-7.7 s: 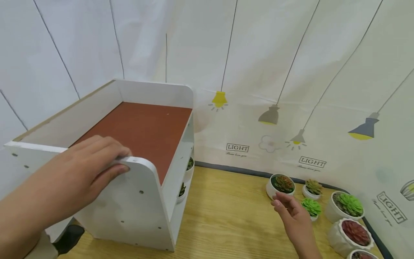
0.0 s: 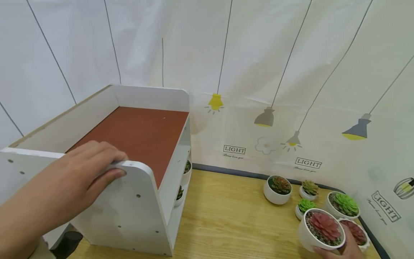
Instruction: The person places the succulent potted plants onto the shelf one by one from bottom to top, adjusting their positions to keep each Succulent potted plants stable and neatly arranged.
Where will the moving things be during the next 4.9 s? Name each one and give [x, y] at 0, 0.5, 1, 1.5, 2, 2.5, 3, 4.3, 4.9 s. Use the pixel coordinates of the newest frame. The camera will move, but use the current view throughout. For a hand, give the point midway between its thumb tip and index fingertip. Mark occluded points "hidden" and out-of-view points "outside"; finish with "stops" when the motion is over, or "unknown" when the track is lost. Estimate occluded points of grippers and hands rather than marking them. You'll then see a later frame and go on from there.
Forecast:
red succulent in smooth white pot: [322, 231] [313, 227] [301, 223] [286, 222] [274, 221] [261, 221] [247, 220] [216, 219] [195, 223]
right hand: [311, 224] [308, 220] [295, 218] [282, 217] [270, 215] [257, 215] [244, 215] [215, 215] [196, 218]

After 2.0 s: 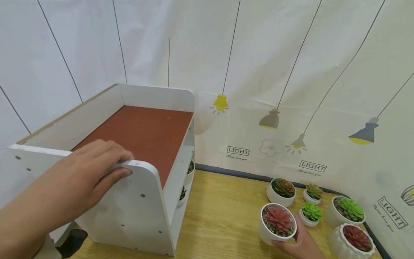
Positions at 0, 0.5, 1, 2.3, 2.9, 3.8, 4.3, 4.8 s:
red succulent in smooth white pot: [278, 224] [264, 224] [250, 223] [218, 220] [198, 224] [186, 225] stops
right hand: [273, 218] [260, 217] [247, 217] [218, 216] [199, 219] [187, 219] [185, 219] [182, 218]

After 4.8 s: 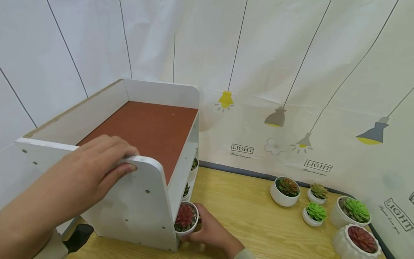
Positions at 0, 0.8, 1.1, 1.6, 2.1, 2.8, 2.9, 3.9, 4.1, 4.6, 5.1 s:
right hand: [186, 215] [184, 214] [184, 214] [185, 215] [185, 216] [193, 213] [197, 212] [238, 201] [244, 200] [262, 196] [282, 195]

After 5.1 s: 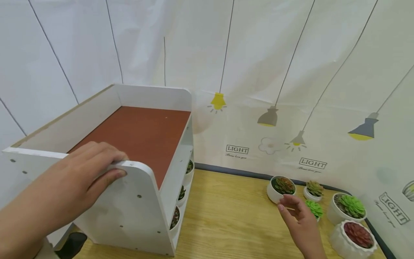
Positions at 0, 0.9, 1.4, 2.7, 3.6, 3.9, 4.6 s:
right hand: [278, 194] [320, 197] [341, 201] [362, 222] [352, 229] [345, 229] [348, 235]

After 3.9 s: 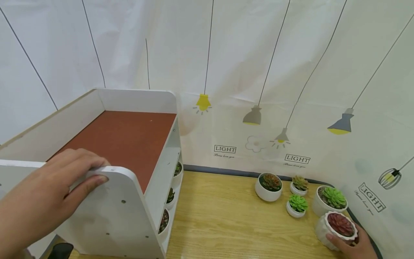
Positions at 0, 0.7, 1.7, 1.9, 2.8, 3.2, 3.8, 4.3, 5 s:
dark red succulent in scalloped white pot: [337, 230] [337, 230] [336, 230] [333, 229] [330, 225] [326, 222] [314, 216] [307, 214] [290, 206]
right hand: [329, 221] [332, 226] [332, 226] [331, 226] [329, 220] [326, 216] [316, 208] [311, 206] [301, 198]

